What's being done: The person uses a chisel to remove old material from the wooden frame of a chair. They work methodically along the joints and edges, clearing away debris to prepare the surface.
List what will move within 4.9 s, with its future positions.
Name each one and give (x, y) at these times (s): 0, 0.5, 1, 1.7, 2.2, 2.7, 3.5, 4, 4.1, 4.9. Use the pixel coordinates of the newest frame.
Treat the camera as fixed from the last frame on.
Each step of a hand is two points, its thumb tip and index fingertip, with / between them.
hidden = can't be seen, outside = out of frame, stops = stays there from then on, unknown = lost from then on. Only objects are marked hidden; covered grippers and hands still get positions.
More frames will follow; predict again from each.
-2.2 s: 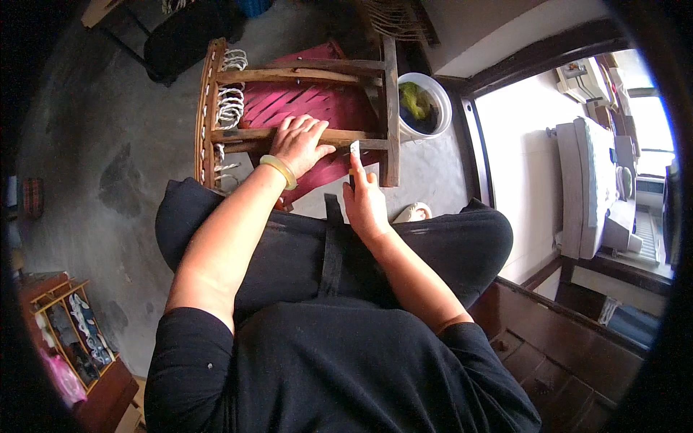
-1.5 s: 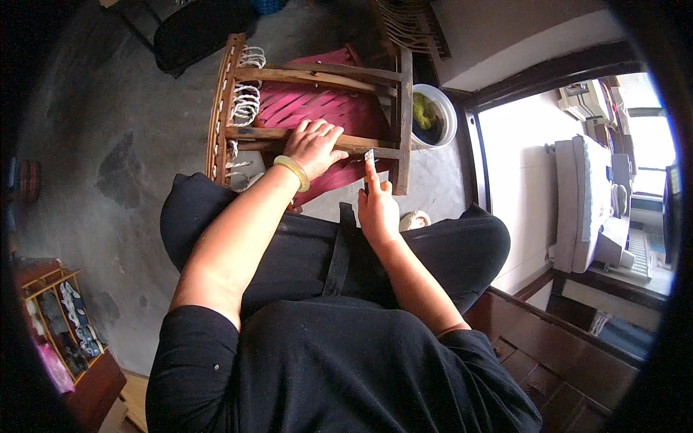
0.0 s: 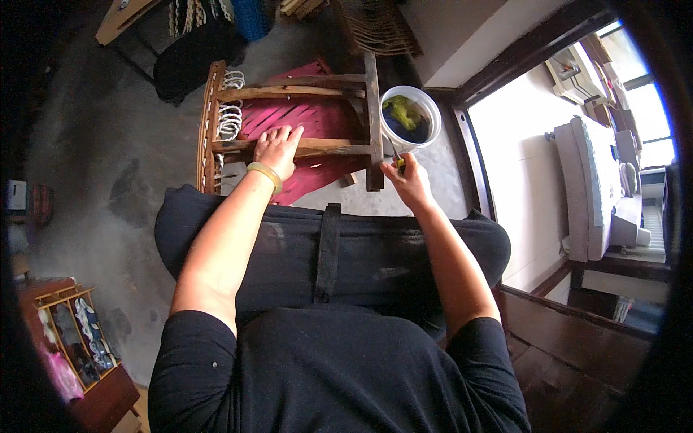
wooden folding stool frame with white rope: (292, 121) (293, 120) (295, 120) (302, 157) stops
chisel with black and yellow handle: (397, 160) (396, 175) (387, 177) (364, 245) (398, 231) (390, 252) (399, 237) (395, 237) (394, 238) (410, 218)
left hand: (286, 154)/(300, 129) (279, 152)/(294, 130) (280, 150)/(290, 138) (277, 171)/(296, 164) (266, 168)/(295, 159) (315, 229)/(331, 198) (305, 213)/(323, 203) stops
right hand: (384, 164)/(396, 161) (380, 153)/(378, 154) (371, 157)/(370, 156) (353, 238)/(353, 236) (389, 217)/(386, 219) (368, 242)/(383, 243) (371, 226)/(390, 227) (366, 229)/(386, 228) (363, 231)/(384, 229) (382, 207)/(401, 208)

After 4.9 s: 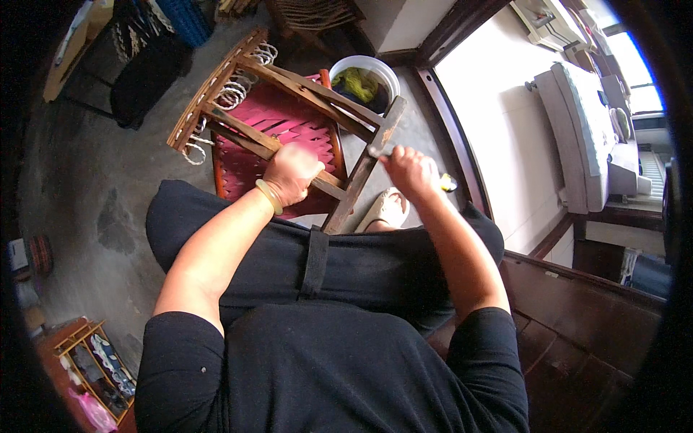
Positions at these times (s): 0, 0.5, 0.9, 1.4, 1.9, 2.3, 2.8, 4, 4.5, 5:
chisel with black and yellow handle: (412, 168) (400, 181) (403, 181) (419, 169) (395, 191) (413, 172) (397, 191) (414, 175) (388, 197) (389, 190)
left hand: (306, 176)/(318, 167) (304, 180)/(317, 167) (306, 179)/(320, 169) (299, 186)/(308, 181) (297, 188)/(305, 183) (298, 187)/(307, 181) (298, 185)/(307, 180) (302, 184)/(307, 179) (298, 185)/(304, 180) (297, 182)/(306, 176)
right hand: (381, 161)/(400, 159) (367, 178)/(387, 175) (370, 178)/(390, 175) (382, 158)/(404, 158) (362, 188)/(383, 183) (381, 161)/(399, 163) (362, 188)/(383, 184) (382, 165)/(403, 166) (354, 196)/(374, 190) (353, 193)/(373, 186)

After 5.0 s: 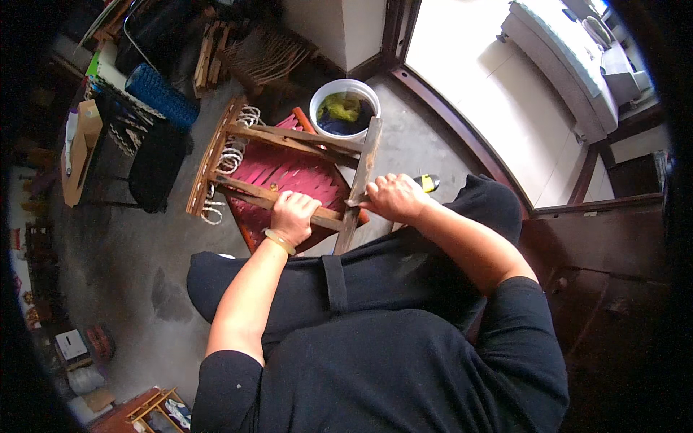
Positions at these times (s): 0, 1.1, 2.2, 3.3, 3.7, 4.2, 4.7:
chisel with black and yellow handle: (394, 193) (402, 179) (400, 184) (389, 214) (396, 216) stops
left hand: (311, 214)/(316, 206) (310, 214)/(316, 206) (310, 214)/(318, 206) (295, 211)/(305, 195) (295, 210)/(303, 200) stops
right hand: (362, 207)/(379, 194) (368, 183)/(386, 176) (366, 191)/(381, 181) (358, 231)/(372, 213) (364, 229)/(379, 215) (365, 226)/(381, 212) (367, 225)/(385, 212)

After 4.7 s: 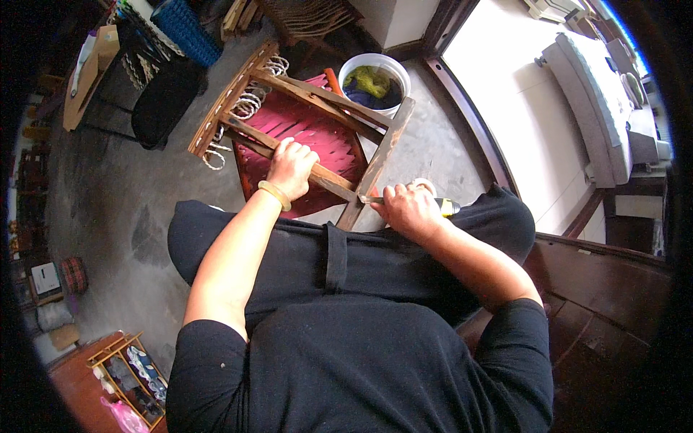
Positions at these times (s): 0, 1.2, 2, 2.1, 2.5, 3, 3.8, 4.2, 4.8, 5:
chisel with black and yellow handle: (410, 204) (402, 207) (408, 200) (409, 199) (409, 194) (414, 190) (416, 203) (420, 189) (415, 200) (419, 190)
right hand: (378, 202)/(398, 194) (365, 217)/(381, 200) (373, 201)/(392, 193) (373, 200)/(393, 192) (383, 191)/(399, 187) (403, 185)/(398, 177) (395, 201)/(394, 193) (399, 182)/(402, 177) (397, 196)/(396, 188) (401, 187)/(400, 180)

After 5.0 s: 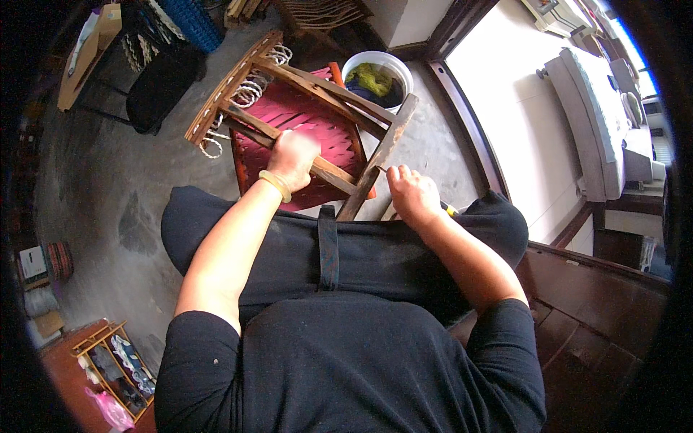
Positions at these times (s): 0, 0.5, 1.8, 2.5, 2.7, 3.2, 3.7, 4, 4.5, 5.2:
chisel with black and yellow handle: (416, 191) (412, 201) (411, 205) (413, 201) (419, 191) (409, 204) (410, 191) (402, 205) (403, 201) (420, 184)
right hand: (398, 187)/(398, 179) (391, 195)/(391, 188) (392, 203)/(391, 193) (394, 201)/(393, 193) (399, 183)/(400, 177) (386, 200)/(387, 193) (388, 188)/(389, 179) (381, 202)/(382, 194) (384, 197)/(384, 190) (401, 175)/(401, 170)

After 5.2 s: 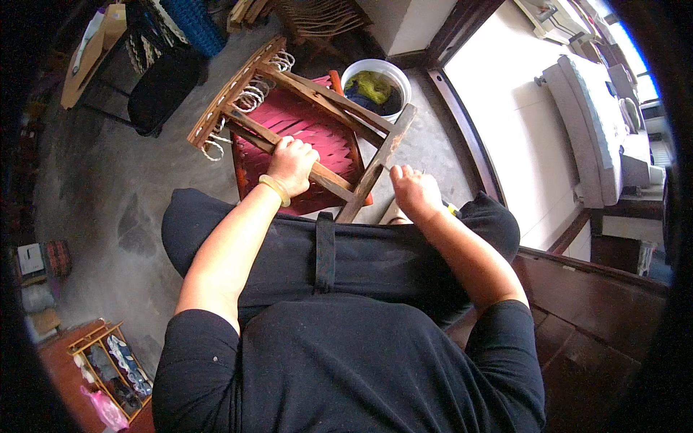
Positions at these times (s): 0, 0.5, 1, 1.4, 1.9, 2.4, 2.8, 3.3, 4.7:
chisel with black and yellow handle: (418, 191) (426, 170) (413, 184) (415, 182) (426, 169) (410, 198) (423, 177) (414, 191) (392, 213)
right hand: (399, 182)/(399, 176) (408, 159)/(407, 154) (394, 176)/(394, 170) (397, 175)/(397, 170) (408, 158)/(407, 153) (391, 194)/(390, 187) (405, 166)/(405, 161) (396, 183)/(396, 176) (370, 213)/(371, 206)

